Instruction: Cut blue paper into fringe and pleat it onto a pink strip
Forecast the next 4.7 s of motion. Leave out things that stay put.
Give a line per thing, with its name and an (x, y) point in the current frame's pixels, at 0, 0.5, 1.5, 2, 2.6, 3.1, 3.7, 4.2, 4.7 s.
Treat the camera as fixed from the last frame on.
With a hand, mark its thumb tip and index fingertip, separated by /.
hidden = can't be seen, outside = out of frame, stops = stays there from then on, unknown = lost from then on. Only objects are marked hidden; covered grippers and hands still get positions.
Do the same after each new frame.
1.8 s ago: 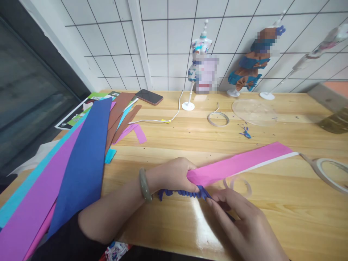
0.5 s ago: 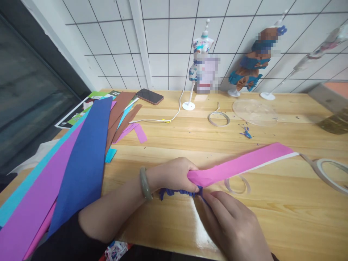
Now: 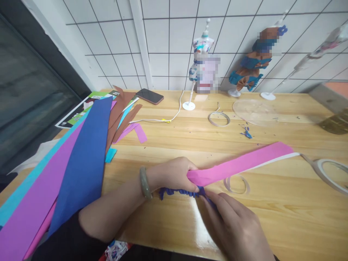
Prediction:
right hand: (207, 205)/(203, 195) (208, 209)/(200, 196) (206, 191)/(203, 194) (205, 193)/(199, 191) (207, 191)/(201, 190) (208, 190)/(204, 192) (208, 188)/(203, 192) (214, 193)/(208, 191) (214, 192)/(207, 192)

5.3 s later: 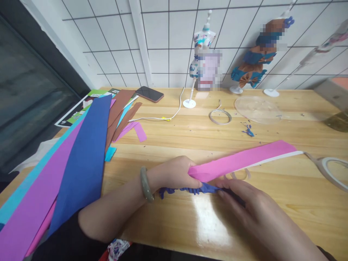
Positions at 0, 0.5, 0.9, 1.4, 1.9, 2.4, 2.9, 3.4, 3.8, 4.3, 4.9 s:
blue pleated paper strip: (199, 189) (200, 188) (206, 186) (208, 185) (205, 187) (205, 187) (193, 190) (199, 189) (203, 188) (202, 188) (200, 188)
right hand: (222, 193)/(210, 184) (213, 199)/(204, 192) (217, 201)/(208, 196) (211, 203)/(200, 197) (225, 190)/(225, 181) (218, 196)/(216, 189) (210, 198)/(203, 192) (213, 194)/(206, 190) (213, 193)/(208, 189) (212, 192)/(205, 191) (208, 186)/(204, 187)

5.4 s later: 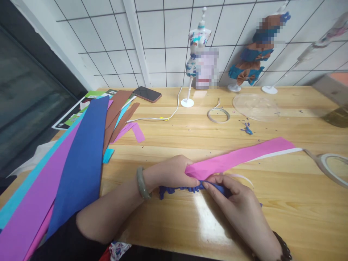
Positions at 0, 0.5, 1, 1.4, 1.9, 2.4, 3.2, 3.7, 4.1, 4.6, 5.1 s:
left hand: (198, 184)/(191, 184) (205, 186)/(193, 186) (200, 185)/(196, 184) (203, 185)/(194, 188) (204, 183)/(196, 187) (201, 183)/(196, 187) (204, 184)/(198, 187) (200, 182)/(192, 183) (203, 183)/(196, 188) (210, 176)/(199, 183) (212, 186)/(215, 167)
right hand: (206, 184)/(206, 187) (207, 183)/(206, 187) (208, 183)/(206, 187) (207, 184)/(207, 188) (211, 188)/(208, 188) (210, 189)/(203, 187) (208, 184)/(207, 188) (213, 187)/(212, 182) (215, 184)/(220, 186) (215, 185)/(221, 178) (213, 185)/(218, 178)

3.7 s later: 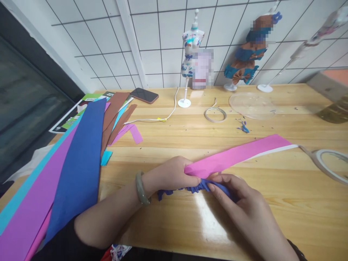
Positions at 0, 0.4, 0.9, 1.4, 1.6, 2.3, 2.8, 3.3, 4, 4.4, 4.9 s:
blue pleated paper strip: (199, 187) (199, 192) (198, 188) (198, 191) (199, 191) (201, 194) stops
left hand: (198, 181)/(190, 183) (201, 183)/(194, 188) (207, 175)/(197, 183) (210, 185)/(212, 166) (206, 184)/(212, 167) (209, 190)/(214, 164) (205, 188)/(217, 171) stops
right hand: (211, 186)/(210, 182) (212, 183)/(217, 185) (212, 184)/(218, 177) (210, 185)/(216, 177) (213, 186)/(215, 180) (219, 193)/(215, 194) (214, 201)/(213, 193) (216, 202)/(208, 197) (214, 192)/(207, 192) (211, 195)/(205, 191) (213, 192)/(205, 190)

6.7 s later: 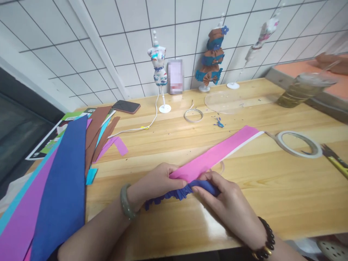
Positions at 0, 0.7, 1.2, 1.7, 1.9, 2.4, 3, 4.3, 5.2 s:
blue pleated paper strip: (182, 193) (180, 190) (179, 188) (180, 188) (181, 188) (178, 187) stops
curled tape backing strip: (221, 166) (221, 166) (221, 166) (224, 175) (232, 170) (224, 167) stops
left hand: (187, 184)/(187, 190) (192, 185)/(195, 185) (190, 183)/(189, 182) (188, 185)/(186, 183) (188, 185)/(187, 183) (189, 185)/(189, 182) (190, 186)/(192, 180) (188, 184)/(188, 183) (191, 181)/(189, 182)
right hand: (197, 188)/(199, 186) (200, 189)/(198, 190) (215, 188)/(209, 190) (227, 182)/(224, 187) (239, 179)/(234, 177) (212, 184)/(205, 182) (204, 187)/(202, 179) (195, 183)/(190, 183) (194, 180)/(193, 184)

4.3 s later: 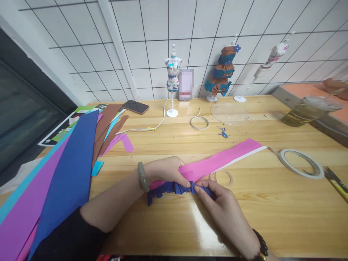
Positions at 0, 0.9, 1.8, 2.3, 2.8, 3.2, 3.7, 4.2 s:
left hand: (190, 187)/(189, 186) (193, 185)/(191, 185) (191, 185)/(195, 182) (195, 185)/(199, 184) (196, 185)/(195, 187) (196, 184)/(199, 184) (194, 184)/(200, 184) (195, 184)/(195, 186)
right hand: (196, 187)/(191, 187) (196, 184)/(194, 188) (197, 184)/(195, 190) (198, 183)/(196, 189) (201, 184)/(200, 191) (202, 186)/(199, 190) (199, 185)/(196, 186) (200, 182)/(197, 185)

